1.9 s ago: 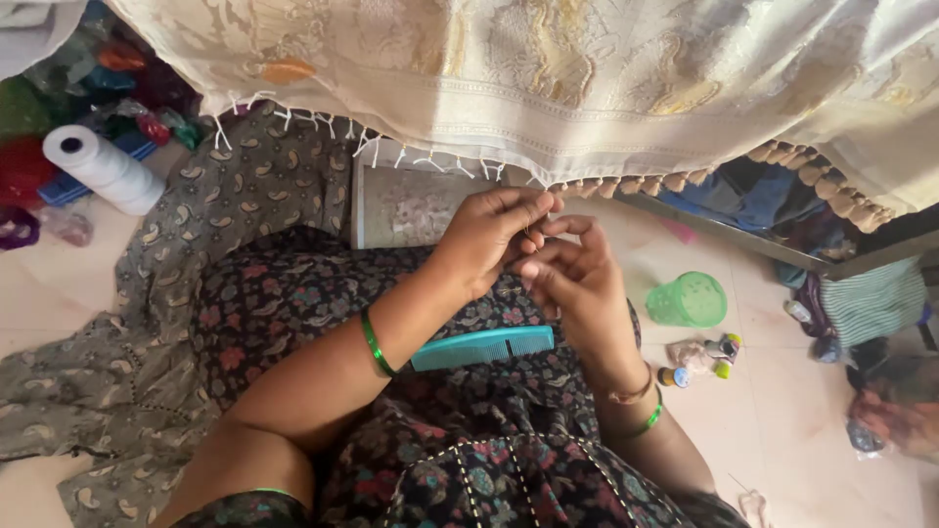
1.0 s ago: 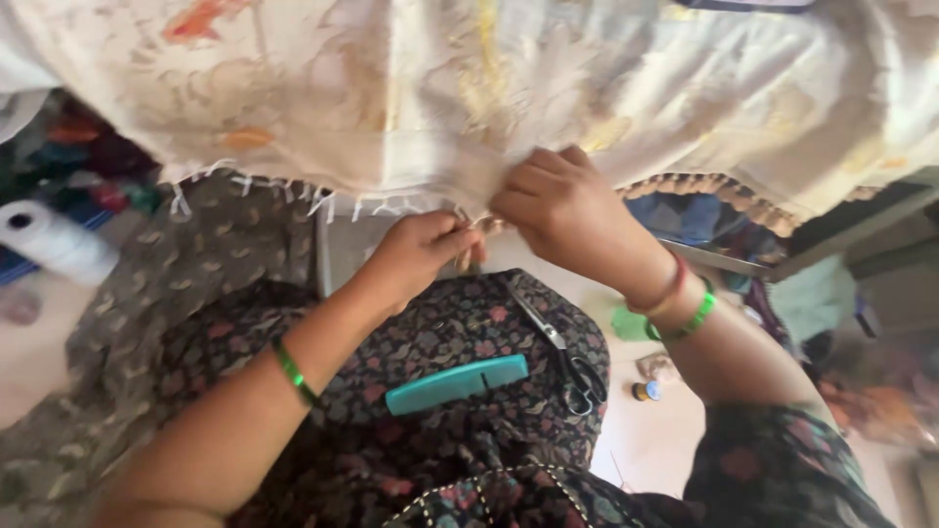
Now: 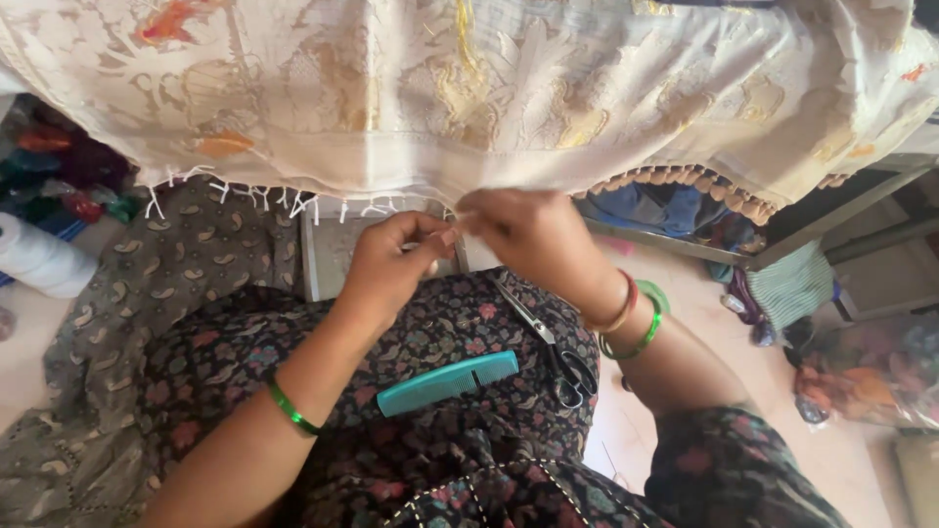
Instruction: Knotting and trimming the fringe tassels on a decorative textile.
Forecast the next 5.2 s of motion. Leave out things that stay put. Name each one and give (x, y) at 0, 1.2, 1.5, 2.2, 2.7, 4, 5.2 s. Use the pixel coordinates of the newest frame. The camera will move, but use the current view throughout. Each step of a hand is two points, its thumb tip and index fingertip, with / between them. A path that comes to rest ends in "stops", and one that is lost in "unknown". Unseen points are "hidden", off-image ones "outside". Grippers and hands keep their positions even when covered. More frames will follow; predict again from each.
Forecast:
cream brocade textile with tasseled fringe: (455, 106) (453, 100) (459, 103) (457, 99) (465, 113) (451, 141) (451, 137)
needle with beige thread bundle: (440, 252) (438, 252) (460, 239) (448, 228) (459, 242) (456, 262) (442, 257)
left hand: (450, 238)/(451, 236) (441, 235)/(444, 236) (445, 240)/(448, 236) (441, 231)/(437, 229) (456, 244)/(446, 237) (445, 247)/(438, 247) (418, 233)/(415, 243)
right hand: (467, 222)/(464, 205) (455, 237)/(443, 203) (497, 257)/(478, 247) (452, 202)/(441, 185) (467, 235)/(460, 240) (468, 248)/(468, 247) (467, 249)/(466, 247)

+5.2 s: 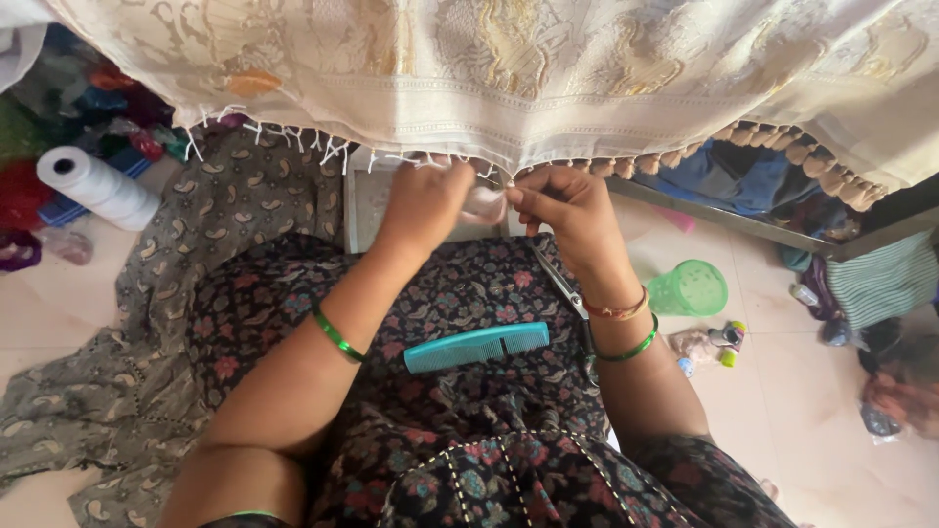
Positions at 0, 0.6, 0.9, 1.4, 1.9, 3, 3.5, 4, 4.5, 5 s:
cream brocade textile with tasseled fringe: (511, 73) (509, 71) (510, 68) (520, 55) stops
needle with beige thread bundle: (487, 204) (492, 201) (501, 194) (513, 195) (508, 189) (510, 214) (512, 199) (518, 203) (518, 191) (507, 191)
left hand: (466, 177)/(461, 188) (488, 180)/(491, 197) (487, 181)/(478, 186) (506, 179)/(512, 184) (506, 193)/(497, 188) (498, 198)/(495, 195) (505, 199)/(500, 196) (500, 213)/(500, 206) (517, 216)/(518, 199) (495, 189)/(490, 182)
right hand: (515, 196)/(514, 194) (516, 195)/(514, 192) (514, 191)/(514, 193) (515, 192)/(513, 192) (517, 191)/(516, 189) (513, 202)/(510, 172) (527, 187)/(523, 176) (526, 164)/(526, 159) (521, 201)/(518, 194) (520, 201)/(516, 194)

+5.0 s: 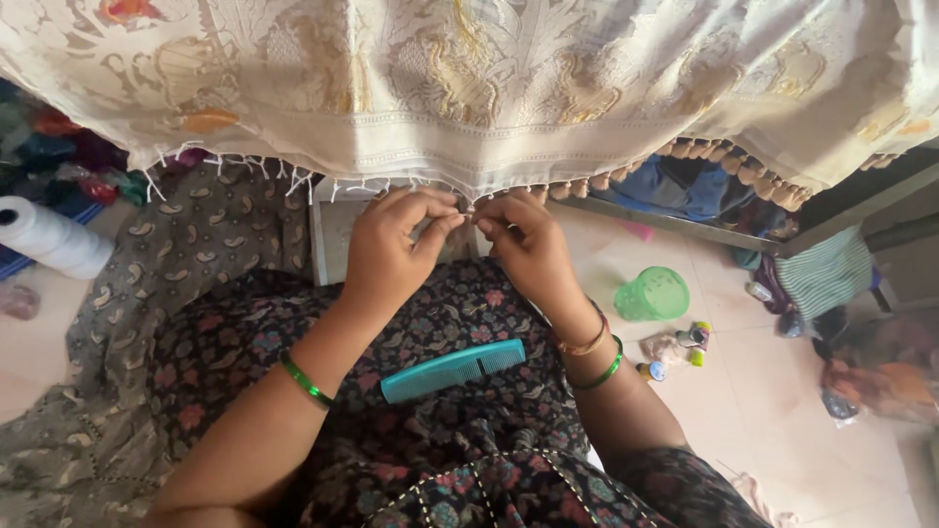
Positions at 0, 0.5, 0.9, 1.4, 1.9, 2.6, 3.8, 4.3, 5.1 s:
black-handled scissors: (532, 302) (532, 302) (532, 302) (532, 302) (532, 302) (532, 302) hidden (568, 332) (519, 313)
cream brocade textile with tasseled fringe: (469, 95) (469, 97) (459, 91) (466, 93) (465, 93) (452, 99) (463, 98) (460, 94) (441, 90)
needle with beige thread bundle: (468, 219) (472, 218) (480, 225) (460, 221) (476, 219) (486, 229) (471, 223) (472, 206) (435, 198)
left hand: (455, 219)/(449, 213) (459, 216)/(452, 219) (475, 227)/(475, 217) (458, 213)/(456, 217) (475, 220)/(467, 219) (480, 230)/(474, 222) (466, 240)/(464, 235) (473, 225)/(462, 223) (425, 211)/(418, 213)
right hand: (483, 226)/(478, 220) (497, 217)/(486, 206) (496, 226)/(492, 222) (478, 222)/(471, 211) (488, 222)/(484, 211) (488, 235)/(491, 213) (480, 274)/(484, 273) (589, 396)/(597, 364) (533, 365)/(538, 361)

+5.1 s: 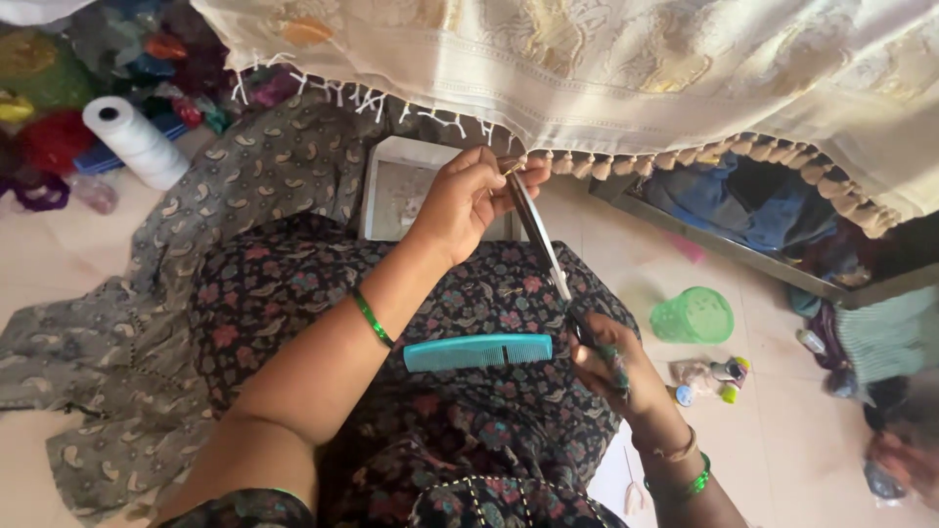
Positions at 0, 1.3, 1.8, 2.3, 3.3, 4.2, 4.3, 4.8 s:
black-handled scissors: (568, 298) (566, 289) (567, 288) (570, 291) (645, 276) (607, 208) (600, 205) (586, 209)
cream brocade textile with tasseled fringe: (543, 59) (540, 55) (545, 60) (548, 62) (563, 52) (551, 58) (545, 58) (537, 62)
needle with beige thread bundle: (511, 167) (508, 154) (510, 156) (514, 160) (535, 155) (516, 163) (510, 163) (508, 169)
left hand: (497, 178)/(491, 179) (494, 152)/(498, 154) (498, 156)/(500, 160) (499, 156)/(501, 159) (535, 170)/(502, 126) (514, 170)/(523, 179) (509, 171)/(511, 190) (506, 174)/(513, 183)
right hand: (572, 351)/(575, 350) (574, 338)/(577, 340) (567, 336)/(576, 340) (562, 349)/(578, 348) (632, 332)/(660, 324) (609, 273)/(647, 236) (601, 272)/(637, 230) (588, 273)/(628, 235)

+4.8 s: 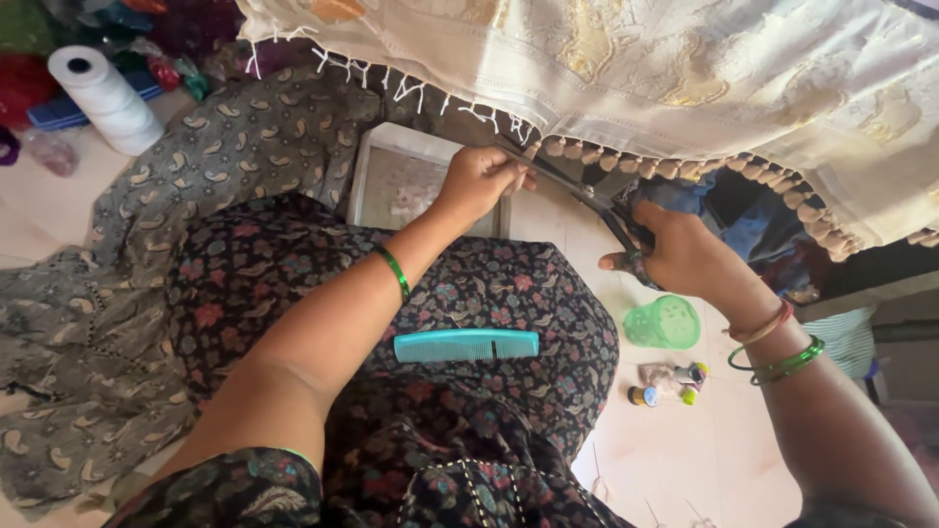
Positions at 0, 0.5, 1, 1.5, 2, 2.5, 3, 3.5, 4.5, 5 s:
black-handled scissors: (599, 207) (591, 217) (532, 343) (504, 320) stops
cream brocade textile with tasseled fringe: (578, 56) (590, 34) (590, 34) (590, 34) (590, 34) (590, 34) (590, 34) (597, 21) outside outside
needle with beige thread bundle: (524, 161) (507, 179) (413, 202) (421, 207) (453, 218) (464, 219) (486, 223) (487, 220) (576, 216) (534, 205)
left hand: (521, 166)/(527, 176) (508, 168)/(514, 174) (405, 183)/(415, 185) (405, 186)/(420, 181) (458, 221)/(450, 185) (453, 232)/(444, 232) (496, 187)/(485, 156) (568, 91)/(572, 119) (521, 109)/(516, 86) (516, 101)/(516, 112)
right hand: (601, 268)/(640, 234) (592, 270)/(624, 254) (574, 373)/(560, 347) (436, 243)/(431, 231) (470, 223)/(469, 217) (485, 215)/(489, 213) (503, 201)/(507, 203) (498, 205)/(499, 207) (590, 199)/(590, 199) (552, 186)/(551, 184)

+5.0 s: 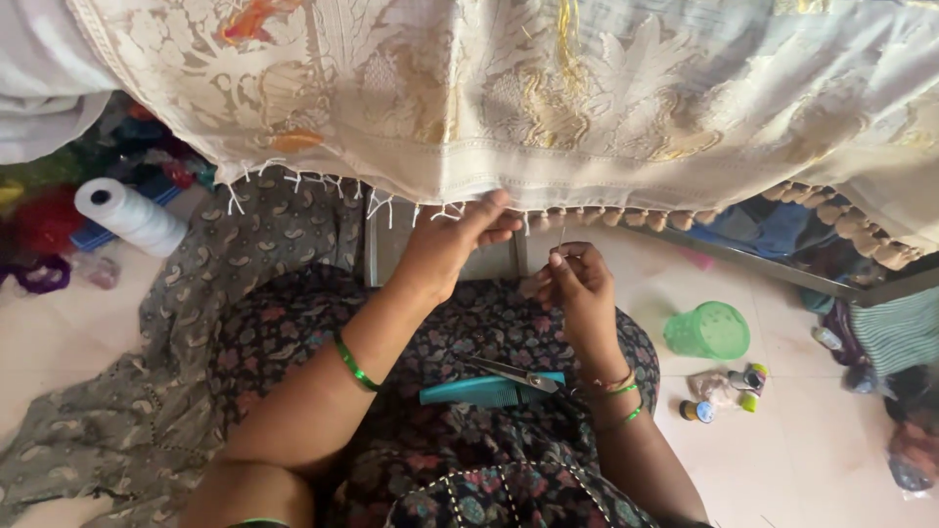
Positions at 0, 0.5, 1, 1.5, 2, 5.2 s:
cream brocade textile with tasseled fringe: (546, 111) (543, 104) (549, 126) (559, 132) (559, 134) (552, 105)
needle with beige thread bundle: (540, 279) (547, 267) (546, 269) (551, 250) (549, 251) hidden
left hand: (500, 198)/(504, 201) (516, 214)/(519, 214) (526, 247)/(527, 233) (532, 259)/(533, 255) (532, 259)/(534, 256) (511, 214)/(518, 235)
right hand: (555, 258)/(554, 254) (555, 254)/(552, 251) (559, 253)/(549, 237) (573, 250)/(555, 236) (563, 246)/(552, 236) unknown

